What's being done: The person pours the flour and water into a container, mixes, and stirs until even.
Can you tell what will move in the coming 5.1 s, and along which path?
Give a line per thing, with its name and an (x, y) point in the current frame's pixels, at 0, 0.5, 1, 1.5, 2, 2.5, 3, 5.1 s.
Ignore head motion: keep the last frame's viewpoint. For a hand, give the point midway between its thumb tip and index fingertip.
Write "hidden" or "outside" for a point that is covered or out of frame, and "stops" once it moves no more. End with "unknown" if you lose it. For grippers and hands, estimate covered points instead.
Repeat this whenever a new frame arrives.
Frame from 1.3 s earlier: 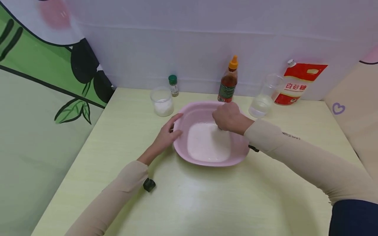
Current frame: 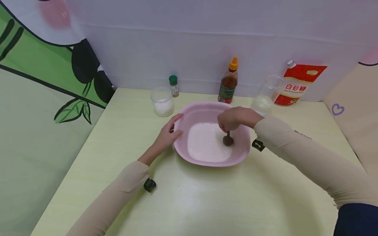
small brown wooden spoon: (228, 138) (194, 136) (228, 137) (194, 137) (228, 133) (195, 129) (226, 133) (219, 150)
right hand: (222, 129) (194, 129) (222, 127) (195, 129) (222, 122) (197, 124) (221, 124) (208, 140)

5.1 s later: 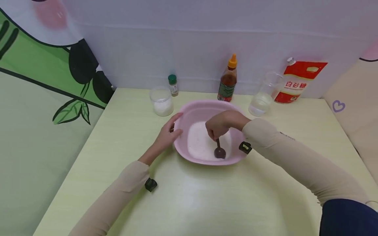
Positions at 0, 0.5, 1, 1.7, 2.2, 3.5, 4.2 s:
small brown wooden spoon: (219, 149) (197, 126) (228, 134) (196, 127) hidden (196, 144) (227, 137)
right hand: (208, 139) (198, 123) (220, 129) (199, 122) unknown

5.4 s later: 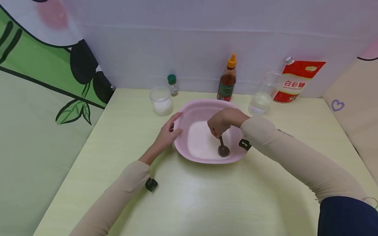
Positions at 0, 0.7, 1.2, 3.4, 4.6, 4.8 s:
small brown wooden spoon: (223, 147) (202, 120) (220, 148) (225, 146) (223, 148) (199, 147)
right hand: (215, 133) (205, 117) (212, 134) (216, 134) (214, 136) (202, 134)

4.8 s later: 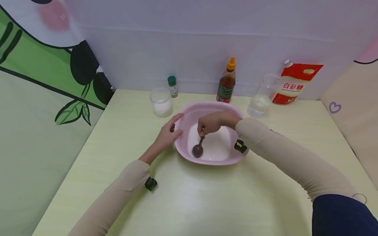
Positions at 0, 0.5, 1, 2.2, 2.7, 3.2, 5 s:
small brown wooden spoon: (199, 147) (208, 121) (222, 149) (213, 136) (197, 129) hidden (227, 139)
right hand: (202, 135) (207, 117) (214, 135) (211, 127) (203, 123) unknown

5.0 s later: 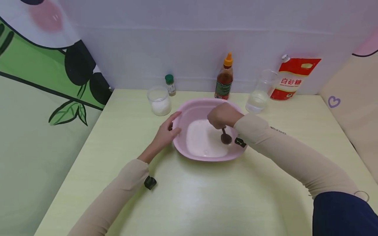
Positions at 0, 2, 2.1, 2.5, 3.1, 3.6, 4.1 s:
small brown wooden spoon: (225, 136) (224, 140) (219, 146) (193, 128) (213, 146) (198, 121) (221, 146)
right hand: (215, 124) (214, 127) (211, 132) (198, 121) (208, 133) (202, 117) (214, 132)

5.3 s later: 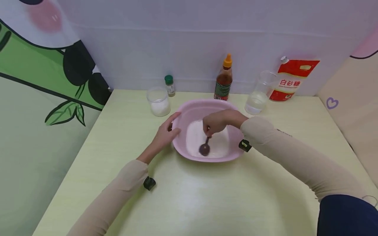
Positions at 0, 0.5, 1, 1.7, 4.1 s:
small brown wooden spoon: (206, 146) (206, 119) (207, 147) (223, 124) (218, 120)
right hand: (206, 135) (208, 113) (208, 136) (216, 115) (215, 114)

